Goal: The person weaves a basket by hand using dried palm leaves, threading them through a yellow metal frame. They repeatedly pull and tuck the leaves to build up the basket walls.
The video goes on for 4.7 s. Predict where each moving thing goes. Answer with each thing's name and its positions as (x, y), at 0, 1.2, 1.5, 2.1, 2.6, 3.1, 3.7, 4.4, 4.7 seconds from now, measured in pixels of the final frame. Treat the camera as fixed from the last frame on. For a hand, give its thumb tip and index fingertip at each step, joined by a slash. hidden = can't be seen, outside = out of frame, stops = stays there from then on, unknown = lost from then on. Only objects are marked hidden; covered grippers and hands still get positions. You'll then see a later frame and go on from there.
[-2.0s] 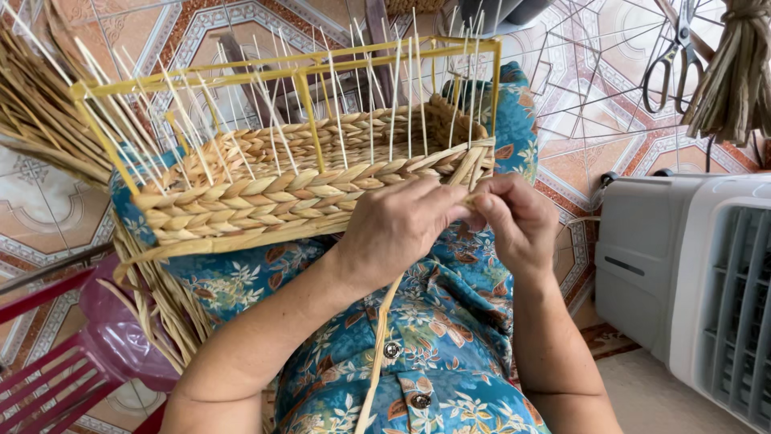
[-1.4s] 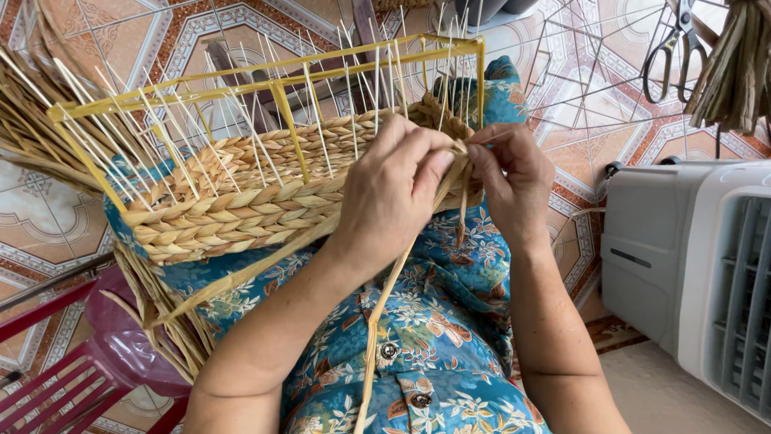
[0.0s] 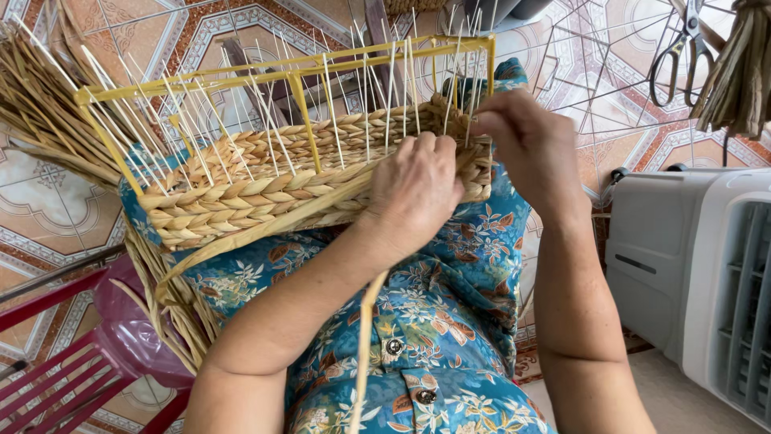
dried palm leaf strand with bent tip: (283, 223) (274, 272) (270, 254) (266, 247) (219, 116) (419, 45) (209, 255) (209, 203) (191, 204)
straight dried palm leaf strand: (367, 307) (248, 152) (266, 178) (271, 165) (263, 162) (257, 180) (262, 182) (257, 186) (232, 99)
left hand: (450, 177)/(436, 160) (461, 190)/(468, 162) (408, 150)/(402, 145) (414, 159)/(419, 143) (416, 135)/(429, 133) (431, 110)/(423, 114) (380, 181)/(363, 177) (404, 145)/(402, 137) (415, 167)/(398, 157)
right hand: (482, 118)/(485, 113) (455, 145)/(449, 128) (462, 133)/(460, 124) (463, 129)/(459, 119) (435, 133)/(441, 125) (455, 124)/(450, 125) (435, 131)/(445, 132) (414, 160)/(413, 137) (418, 143)/(426, 132)

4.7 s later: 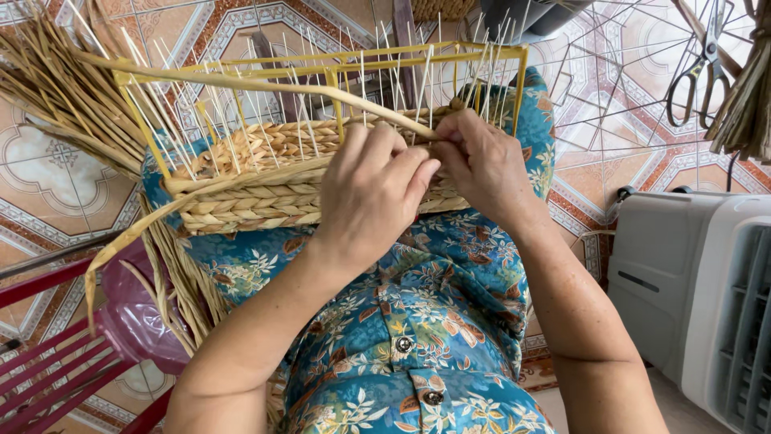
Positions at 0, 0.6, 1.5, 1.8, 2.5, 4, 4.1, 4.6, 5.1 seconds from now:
woven basket with yellow metal frame: (335, 145) (338, 141) (344, 144) (346, 144) (350, 140) (362, 139) (355, 139) (343, 141) (345, 141)
dried palm leaf strand with bent tip: (229, 183) (239, 198) (322, 233) (250, 248) (250, 248) (250, 248) (250, 248) (292, 242) (289, 256)
straight dried palm leaf strand: (265, 84) (451, 49) (314, 171) (280, 159) (280, 159) (280, 159) (280, 159) (286, 157) (304, 151)
left hand: (436, 165)/(420, 154) (439, 146)/(433, 150) (306, 158)/(304, 149) (52, 222)/(53, 216) (169, 192)/(169, 166) (132, 173)/(148, 171) (295, 178)/(303, 173) (450, 157)/(436, 155) (443, 161)/(436, 154)
right hand: (439, 143)/(448, 132) (453, 133)/(456, 125) (452, 140)/(456, 125) (523, 129)/(518, 122) (540, 122)/(529, 111) (542, 143)/(532, 139) (494, 147)/(494, 138) (486, 172)/(494, 168) (457, 144)/(466, 147)

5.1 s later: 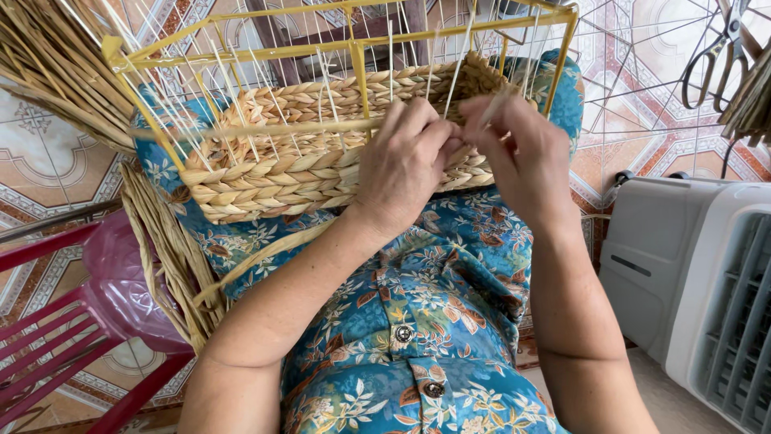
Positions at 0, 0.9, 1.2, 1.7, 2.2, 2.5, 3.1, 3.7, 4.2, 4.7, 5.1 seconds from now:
dried palm leaf strand with bent tip: (301, 237) (279, 223) (449, 147) (454, 155) (465, 155) (429, 121) (347, 43) (148, 174) (222, 186) (215, 174) (229, 204)
straight dried palm leaf strand: (313, 127) (303, 138) (302, 138) (297, 129) (328, 112) (295, 143) (282, 141) (284, 239) (295, 237) (378, 45) (439, 50)
left hand: (456, 142)/(450, 134) (428, 159)/(411, 167) (438, 146)/(426, 130) (460, 138)/(445, 134) (454, 141)/(444, 134) (423, 163)/(440, 126) (438, 137)/(425, 132) (433, 153)/(419, 118) (418, 173)/(396, 143) (432, 145)/(401, 138) (433, 136)/(425, 139)
right hand: (473, 124)/(483, 127) (492, 110)/(492, 87) (475, 113)/(484, 112) (493, 148)/(498, 145) (481, 114)/(485, 116) (468, 99)/(478, 103) (443, 121)/(451, 113) (442, 133)/(434, 123) (449, 112)/(453, 97) (426, 124)/(434, 116) (440, 116)/(437, 109)

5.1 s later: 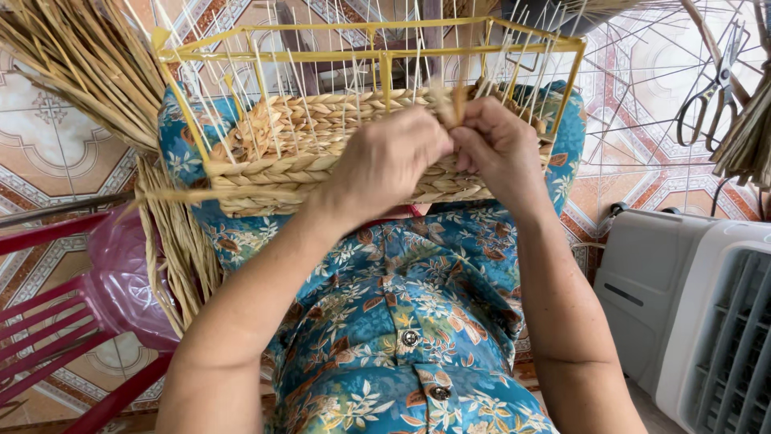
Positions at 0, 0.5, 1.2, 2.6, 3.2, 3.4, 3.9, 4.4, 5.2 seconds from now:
woven basket with yellow metal frame: (378, 121) (379, 122) (377, 121) (385, 124) (385, 123) (382, 124) (389, 124) (393, 124) (395, 115)
dried palm leaf strand with bent tip: (259, 193) (285, 238) (254, 241) (273, 190) (306, 223) (319, 222) (353, 221) (360, 231) (336, 258)
straight dried palm leaf strand: (461, 66) (301, 141) (296, 141) (276, 239) (269, 254) (308, 200) (418, 47) (430, 68) (308, 142)
left hand: (450, 146)/(442, 148) (404, 157)/(391, 137) (392, 148)/(392, 133) (400, 164)/(374, 120) (392, 178)/(380, 157) (388, 150)/(372, 136) (388, 119)/(394, 85) (366, 138)/(363, 137) (178, 196)/(163, 191)
right hand: (456, 129)/(454, 122) (436, 130)/(440, 125) (419, 144)/(422, 131) (426, 149)/(415, 138) (441, 129)/(443, 127) (398, 161)/(397, 135) (406, 130)/(414, 125) (408, 145)/(397, 128) (427, 319)/(417, 317)

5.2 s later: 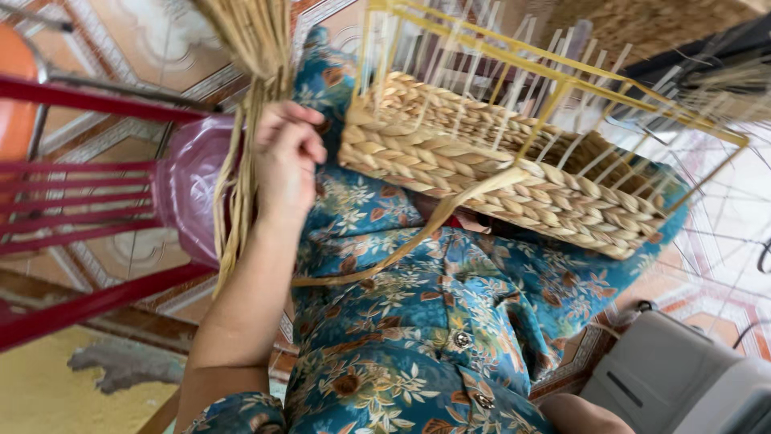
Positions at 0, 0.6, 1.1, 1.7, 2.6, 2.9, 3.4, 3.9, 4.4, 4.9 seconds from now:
woven basket with yellow metal frame: (518, 139) (518, 139) (518, 139) (518, 139) (528, 139) (527, 138) (529, 134) (537, 133) stops
dried palm leaf strand with bent tip: (416, 239) (416, 239) (416, 239) (416, 239) (438, 230) (442, 231) hidden hidden hidden hidden
straight dried palm leaf strand: (422, 130) (422, 130) (422, 130) (422, 130) (418, 117) (416, 121) (426, 109) (417, 107) (407, 104) hidden
pale wide dried palm leaf strand: hidden (221, 119) (368, 179) (373, 144) (385, 160) (384, 159) (383, 160) (471, 126) (520, 49) (368, 86)
left hand: (303, 129)/(297, 119) (225, 131)/(222, 134) (400, 199)/(395, 179) (508, 188)/(517, 168) (527, 162)/(515, 158) (529, 156)/(522, 151) (524, 218)/(543, 145) (461, 119)/(464, 110) (523, 134)/(537, 126) (480, 144)/(474, 109)
right hand: (568, 344)/(550, 337) (572, 291)/(565, 267) (498, 222)/(512, 188) (560, 187)/(562, 178) (547, 160)/(556, 151) (548, 162)/(555, 152) (549, 164)/(555, 150) (515, 156)/(528, 130) (548, 150)/(548, 137) (521, 160)/(520, 143)

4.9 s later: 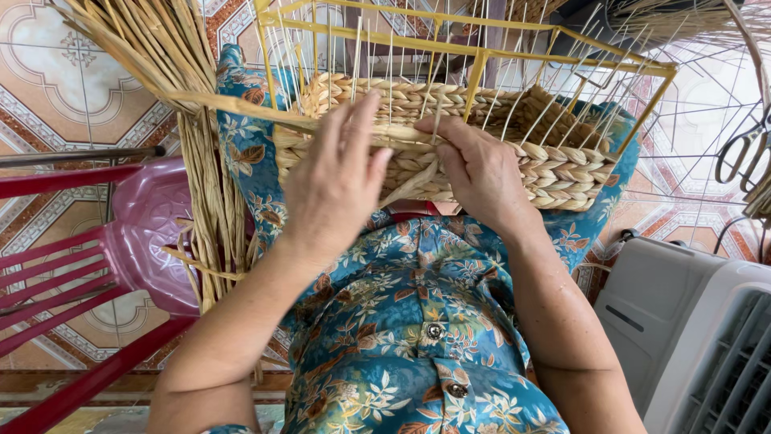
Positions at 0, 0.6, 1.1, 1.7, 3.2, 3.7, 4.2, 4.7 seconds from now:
pale wide dried palm leaf strand: (265, 113) (280, 137) (278, 133) (277, 218) (243, 55) (241, 153) (254, 200) (287, 62)
left hand: (391, 148)/(373, 116) (388, 151)/(387, 140) (406, 134)/(394, 146) (408, 174)/(409, 142) (391, 125)/(402, 128) (347, 147)/(328, 111) (346, 169)/(352, 135) (374, 131)/(373, 133)
right hand: (441, 151)/(435, 134) (444, 147)/(445, 125) (432, 138)/(438, 125) (423, 143)/(409, 132) (418, 128)/(420, 123) (405, 138)/(401, 125) (410, 125)/(410, 115) (391, 134)/(395, 121)

